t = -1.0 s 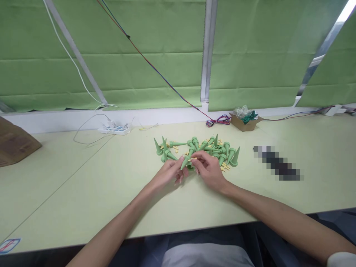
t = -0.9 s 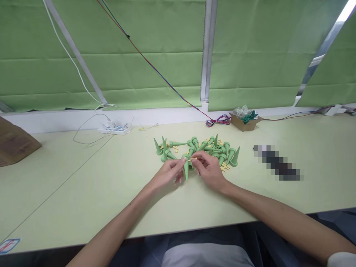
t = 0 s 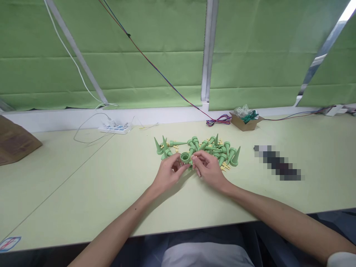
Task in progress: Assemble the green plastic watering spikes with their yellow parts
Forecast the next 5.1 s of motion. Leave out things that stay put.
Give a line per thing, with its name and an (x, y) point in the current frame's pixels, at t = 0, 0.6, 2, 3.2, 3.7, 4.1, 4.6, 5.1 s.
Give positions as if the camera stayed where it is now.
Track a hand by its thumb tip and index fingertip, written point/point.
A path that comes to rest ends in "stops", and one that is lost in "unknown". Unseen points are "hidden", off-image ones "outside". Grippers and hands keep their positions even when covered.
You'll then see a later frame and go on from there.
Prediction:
green plastic watering spike with yellow valve: (185, 159) (187, 156) (187, 163) (189, 167) (188, 165) (188, 163) (188, 165) (185, 163)
left hand: (189, 164)/(179, 168) (183, 155)/(183, 165) (188, 166)/(192, 163) (189, 162)/(184, 174) (194, 171)/(187, 166) (192, 169)/(190, 162) (185, 166)/(191, 163) (181, 155)/(176, 158)
right hand: (192, 157)/(192, 161) (194, 156)/(194, 164) (192, 158)/(200, 169) (193, 159)/(198, 168) (194, 159)/(200, 168) (195, 158)/(200, 169) (194, 158)/(200, 169) (192, 159)/(196, 171)

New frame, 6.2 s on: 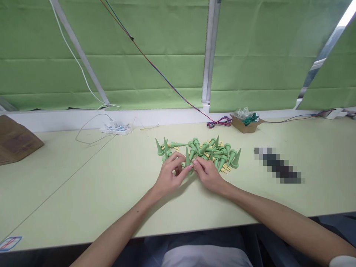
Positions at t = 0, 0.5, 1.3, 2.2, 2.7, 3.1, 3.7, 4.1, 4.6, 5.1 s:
left hand: (190, 167)/(186, 170) (189, 166)/(191, 162) (191, 163)/(183, 168) (189, 160)/(189, 172) (193, 170)/(186, 172) (192, 170)/(192, 162) (185, 166)/(193, 162) (185, 160)/(180, 159) (187, 156)/(185, 170) (189, 161)/(185, 171)

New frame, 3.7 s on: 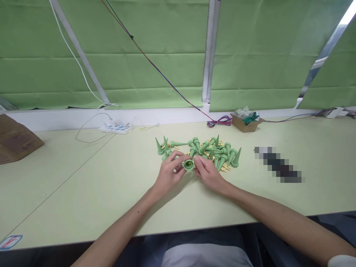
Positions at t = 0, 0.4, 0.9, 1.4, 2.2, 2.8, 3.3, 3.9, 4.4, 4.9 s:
left hand: (185, 165)/(193, 162) (185, 160)/(179, 158) (187, 155)/(185, 169) (189, 160)/(185, 171) (190, 166)/(188, 170) (187, 158)/(182, 171) (186, 155)/(188, 177) (192, 165)/(188, 179) (194, 171)/(189, 171) (193, 170)/(186, 169)

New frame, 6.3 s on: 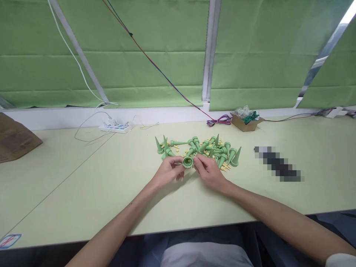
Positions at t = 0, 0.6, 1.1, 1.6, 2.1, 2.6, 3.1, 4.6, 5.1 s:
green plastic watering spike with yellow valve: (187, 162) (187, 166) (188, 166) (188, 162) (190, 159) (191, 156) (188, 158) stops
left hand: (190, 166)/(189, 170) (188, 157)/(187, 169) (190, 160)/(188, 168) (191, 162)/(190, 166) (190, 164)/(189, 164) (189, 159)/(184, 168) (188, 154)/(190, 173) (194, 170)/(191, 162) (192, 165)/(183, 173)
right hand: (194, 159)/(197, 170) (193, 160)/(199, 170) (193, 159)/(200, 169) (193, 159)/(199, 169) (195, 157)/(200, 169) (196, 155)/(203, 165) (194, 158)/(198, 168) (195, 157)/(200, 169) (197, 156)/(202, 168)

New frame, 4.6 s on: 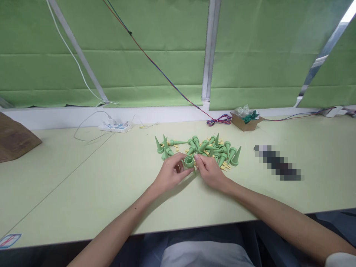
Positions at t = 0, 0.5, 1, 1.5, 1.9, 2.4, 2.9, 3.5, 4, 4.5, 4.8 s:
left hand: (194, 169)/(191, 162) (192, 165)/(182, 173) (183, 151)/(190, 169) (188, 157)/(188, 172) (190, 161)/(189, 170) (193, 167)/(188, 168) (193, 168)/(187, 170) (190, 165)/(191, 162) (190, 166)/(192, 159) (191, 168)/(195, 162) (191, 167)/(196, 161)

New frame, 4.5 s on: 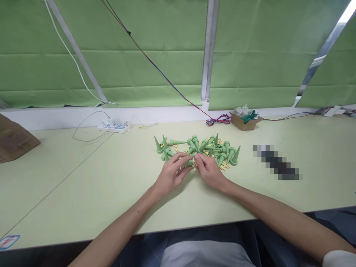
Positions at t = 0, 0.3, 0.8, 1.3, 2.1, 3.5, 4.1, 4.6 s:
left hand: (190, 167)/(194, 162) (190, 167)/(195, 161) (190, 165)/(195, 159) (188, 156)/(186, 169) (193, 165)/(186, 169) (188, 156)/(186, 163) (189, 159)/(186, 166) (189, 163)/(189, 160)

